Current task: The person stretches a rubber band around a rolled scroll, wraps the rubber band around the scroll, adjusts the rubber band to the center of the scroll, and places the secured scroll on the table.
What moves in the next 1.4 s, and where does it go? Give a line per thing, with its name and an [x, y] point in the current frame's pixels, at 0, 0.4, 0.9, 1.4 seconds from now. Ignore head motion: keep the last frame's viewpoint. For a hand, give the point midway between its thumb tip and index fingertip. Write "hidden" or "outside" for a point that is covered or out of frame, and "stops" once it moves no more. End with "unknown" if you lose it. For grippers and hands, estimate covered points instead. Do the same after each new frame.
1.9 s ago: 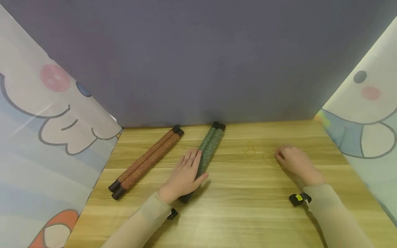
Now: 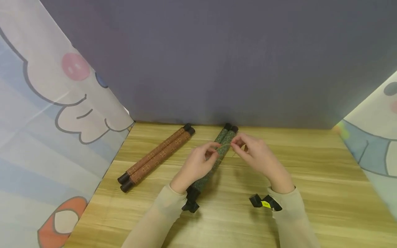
left hand: [219, 151] [213, 150] [210, 149] [219, 157]

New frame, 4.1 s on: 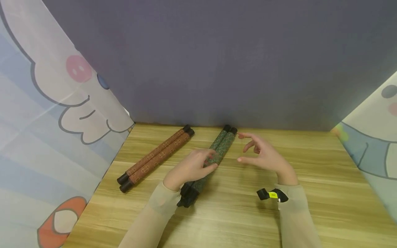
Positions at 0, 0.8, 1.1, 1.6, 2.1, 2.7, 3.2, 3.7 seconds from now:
green patterned scroll: [211, 163] [211, 162] [208, 162] [198, 157] [198, 156] [197, 156] [197, 149] [197, 142]
yellow rubber band: [243, 147] [247, 147] [247, 147] [247, 147] [247, 147] [248, 147] [253, 146] [260, 144]
left hand: [217, 162] [209, 170] [205, 168] [190, 164] [187, 163] [189, 161] [188, 154] [185, 145]
right hand: [239, 149] [243, 148] [244, 148] [244, 149] [244, 149] [245, 149] [249, 147] [257, 144]

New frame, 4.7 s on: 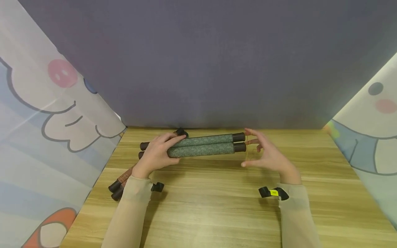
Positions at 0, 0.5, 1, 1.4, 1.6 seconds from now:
green patterned scroll: [192, 147] [197, 149] [201, 152] stops
left hand: [180, 149] [184, 151] [189, 155] stops
right hand: [245, 147] [243, 148] [240, 150] stops

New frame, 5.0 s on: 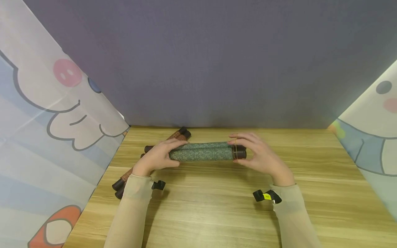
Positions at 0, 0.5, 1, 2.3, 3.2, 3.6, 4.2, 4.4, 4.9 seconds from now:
green patterned scroll: [195, 152] [194, 149] [198, 149] [204, 152] [205, 155] [205, 154] [206, 156] stops
yellow rubber band: [235, 152] [235, 149] [238, 149] [247, 151] [248, 157] [247, 156] [250, 157] stops
left hand: [181, 154] [181, 151] [185, 150] [195, 156] [196, 155] [197, 156] stops
right hand: [232, 154] [237, 154] [238, 152] [247, 154] [247, 154] [247, 152] [249, 150] [250, 147] [250, 147]

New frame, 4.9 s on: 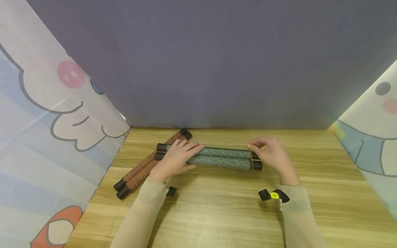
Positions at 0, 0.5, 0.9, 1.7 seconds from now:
right hand: [250, 147] [245, 148] stops

